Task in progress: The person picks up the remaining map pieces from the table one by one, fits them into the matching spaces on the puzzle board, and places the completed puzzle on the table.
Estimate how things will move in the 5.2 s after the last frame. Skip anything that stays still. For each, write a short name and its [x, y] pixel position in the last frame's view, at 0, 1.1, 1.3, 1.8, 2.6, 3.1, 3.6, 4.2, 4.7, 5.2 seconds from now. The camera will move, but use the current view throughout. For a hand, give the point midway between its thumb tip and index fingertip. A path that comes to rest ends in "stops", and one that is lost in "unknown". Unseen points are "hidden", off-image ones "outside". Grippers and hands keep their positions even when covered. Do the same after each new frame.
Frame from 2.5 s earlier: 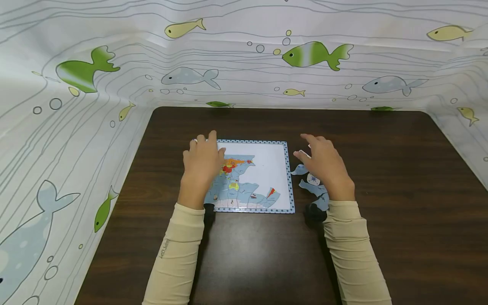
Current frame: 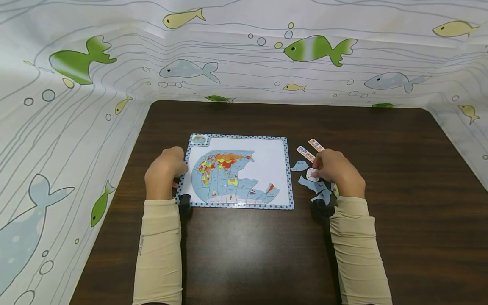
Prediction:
round white compass puzzle piece: [313, 175] [299, 164] [293, 163] [283, 155] [263, 146] [250, 141] [236, 138] [224, 135] [221, 141] [221, 143]
right hand: [312, 175] [300, 161] [293, 159] [283, 151] [263, 142] [249, 137] [235, 134] [221, 131] [218, 137] [218, 139]

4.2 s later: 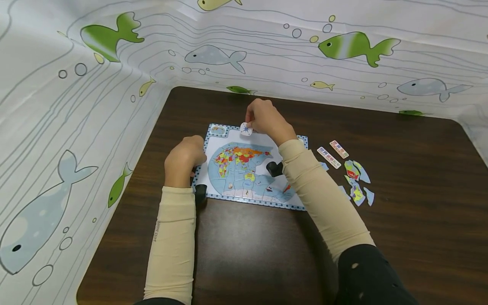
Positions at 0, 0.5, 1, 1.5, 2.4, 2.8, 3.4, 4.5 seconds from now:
round white compass puzzle piece: [246, 129] [242, 135] stops
right hand: [243, 124] [239, 130] [238, 132] [239, 133] [239, 134] [245, 134] [263, 131] [309, 138]

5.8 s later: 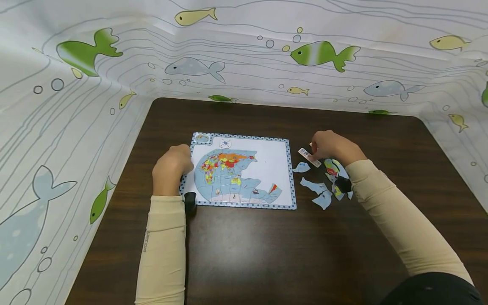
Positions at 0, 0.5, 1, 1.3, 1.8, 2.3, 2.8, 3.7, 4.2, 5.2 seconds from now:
long white title strip piece: [310, 158] [309, 157] [309, 156] [307, 156] [306, 154] [299, 141] [283, 136] [259, 132] [246, 136] [246, 142]
right hand: [310, 157] [313, 163] [314, 164] [313, 163] [312, 157] [306, 145] [290, 139] [265, 133] [252, 138] [250, 143]

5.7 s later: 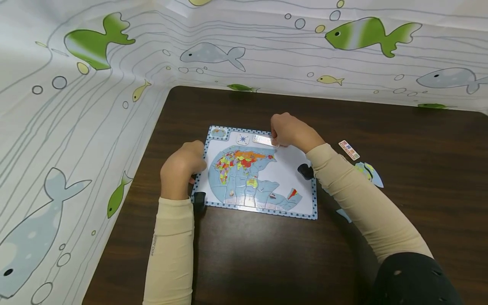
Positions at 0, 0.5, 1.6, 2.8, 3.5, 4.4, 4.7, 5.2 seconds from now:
right hand: [270, 141] [269, 140] [290, 136] [331, 139] [351, 147] [356, 153] stops

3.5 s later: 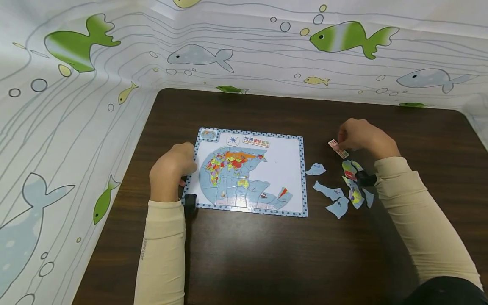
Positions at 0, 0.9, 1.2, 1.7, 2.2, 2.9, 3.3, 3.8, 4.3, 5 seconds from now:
short orange-edged title piece: [339, 149] [339, 150] [338, 149] [337, 149] [330, 147] [317, 146] [313, 144] [305, 143] [296, 142] [288, 144]
right hand: [337, 146] [342, 151] [342, 152] [341, 151] [333, 146] [319, 145] [315, 144] [306, 142] [298, 141] [289, 142]

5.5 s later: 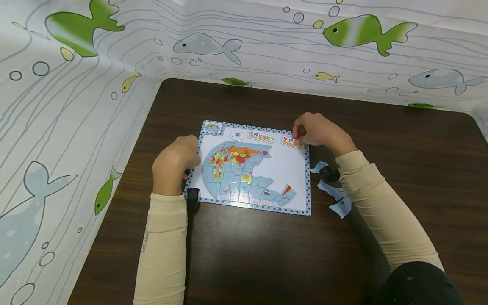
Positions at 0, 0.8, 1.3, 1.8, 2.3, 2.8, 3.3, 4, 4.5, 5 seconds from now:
right hand: [292, 141] [293, 141] [301, 145] [309, 152] [315, 161] [318, 167] [319, 170] [322, 171] [323, 166] [318, 163]

